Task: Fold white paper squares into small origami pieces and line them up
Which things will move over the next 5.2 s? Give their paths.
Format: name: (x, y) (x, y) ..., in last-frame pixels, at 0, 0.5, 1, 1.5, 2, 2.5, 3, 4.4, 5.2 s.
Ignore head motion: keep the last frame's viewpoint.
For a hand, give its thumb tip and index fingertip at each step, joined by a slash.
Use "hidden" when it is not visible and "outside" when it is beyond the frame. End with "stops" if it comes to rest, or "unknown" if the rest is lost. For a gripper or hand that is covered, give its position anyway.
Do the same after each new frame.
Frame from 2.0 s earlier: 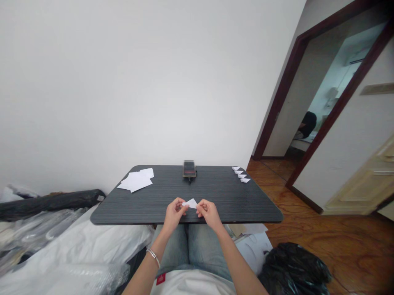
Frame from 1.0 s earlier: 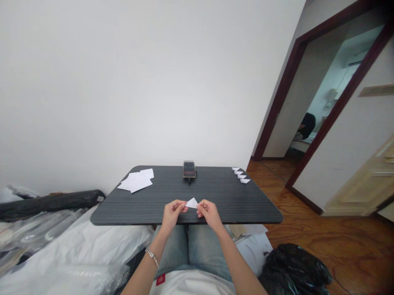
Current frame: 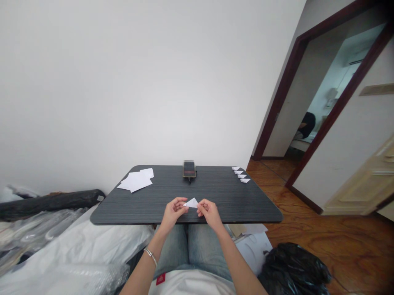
left hand: (189, 208)/(187, 200) (187, 203)/(188, 207) (191, 208)/(188, 210) (192, 208)/(186, 211) (189, 203)/(187, 209) (188, 202)/(186, 208) (189, 203)/(188, 207) stops
right hand: (197, 204)/(198, 209) (197, 204)/(198, 209) (196, 205)/(198, 210) (196, 205)/(197, 209) (196, 206)/(195, 201) (195, 209)/(194, 201) (196, 206)/(195, 200) (198, 208)/(189, 200) (194, 205)/(194, 209)

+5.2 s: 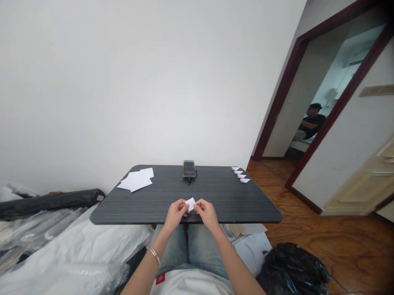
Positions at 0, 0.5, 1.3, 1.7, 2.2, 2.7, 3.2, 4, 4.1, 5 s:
small folded white origami paper: (191, 203) (192, 207) (191, 207) (192, 208) (191, 207) (190, 207) (191, 209) (190, 211) (190, 211) (192, 206)
left hand: (190, 205)/(190, 207) (194, 210)/(192, 214) (194, 212)/(190, 210) (192, 207)/(191, 209) (193, 207)/(192, 205) (191, 205)/(188, 208) (192, 207)/(189, 211) (190, 204)/(188, 213) stops
right hand: (194, 205)/(194, 209) (196, 204)/(196, 208) (195, 205)/(195, 211) (195, 205)/(195, 211) (196, 205)/(196, 211) (191, 211)/(193, 214) (192, 212)/(193, 218) (191, 211)/(194, 215) (191, 211)/(194, 215) (194, 207)/(197, 213)

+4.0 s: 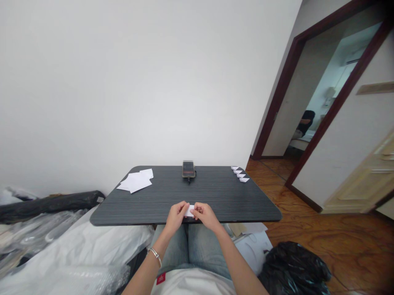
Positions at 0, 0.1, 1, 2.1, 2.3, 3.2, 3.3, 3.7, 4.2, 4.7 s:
right hand: (191, 211)/(194, 215) (191, 211)/(194, 215) (193, 207)/(196, 213) (195, 210)/(194, 204) (194, 211)/(193, 207) (195, 209)/(194, 209) (195, 208)/(195, 209) (195, 208)/(196, 211) stops

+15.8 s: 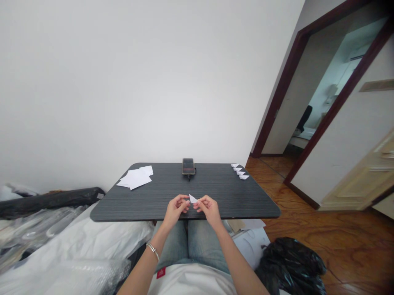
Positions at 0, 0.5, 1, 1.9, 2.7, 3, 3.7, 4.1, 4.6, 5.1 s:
left hand: (190, 202)/(190, 199) (189, 203)/(191, 201) (190, 203)/(192, 201) (191, 205)/(193, 202) (191, 205)/(194, 201) (190, 204)/(195, 201) (187, 200)/(189, 199) (192, 204)/(192, 206) (190, 202)/(189, 206) (190, 202)/(189, 207)
right hand: (198, 201)/(198, 203) (194, 204)/(192, 207) (193, 206)/(190, 205) (193, 205)/(191, 202) (195, 203)/(199, 200) (194, 203)/(197, 199) (194, 205)/(196, 197) (192, 206)/(196, 201) (189, 208)/(189, 211) (189, 209)/(190, 214)

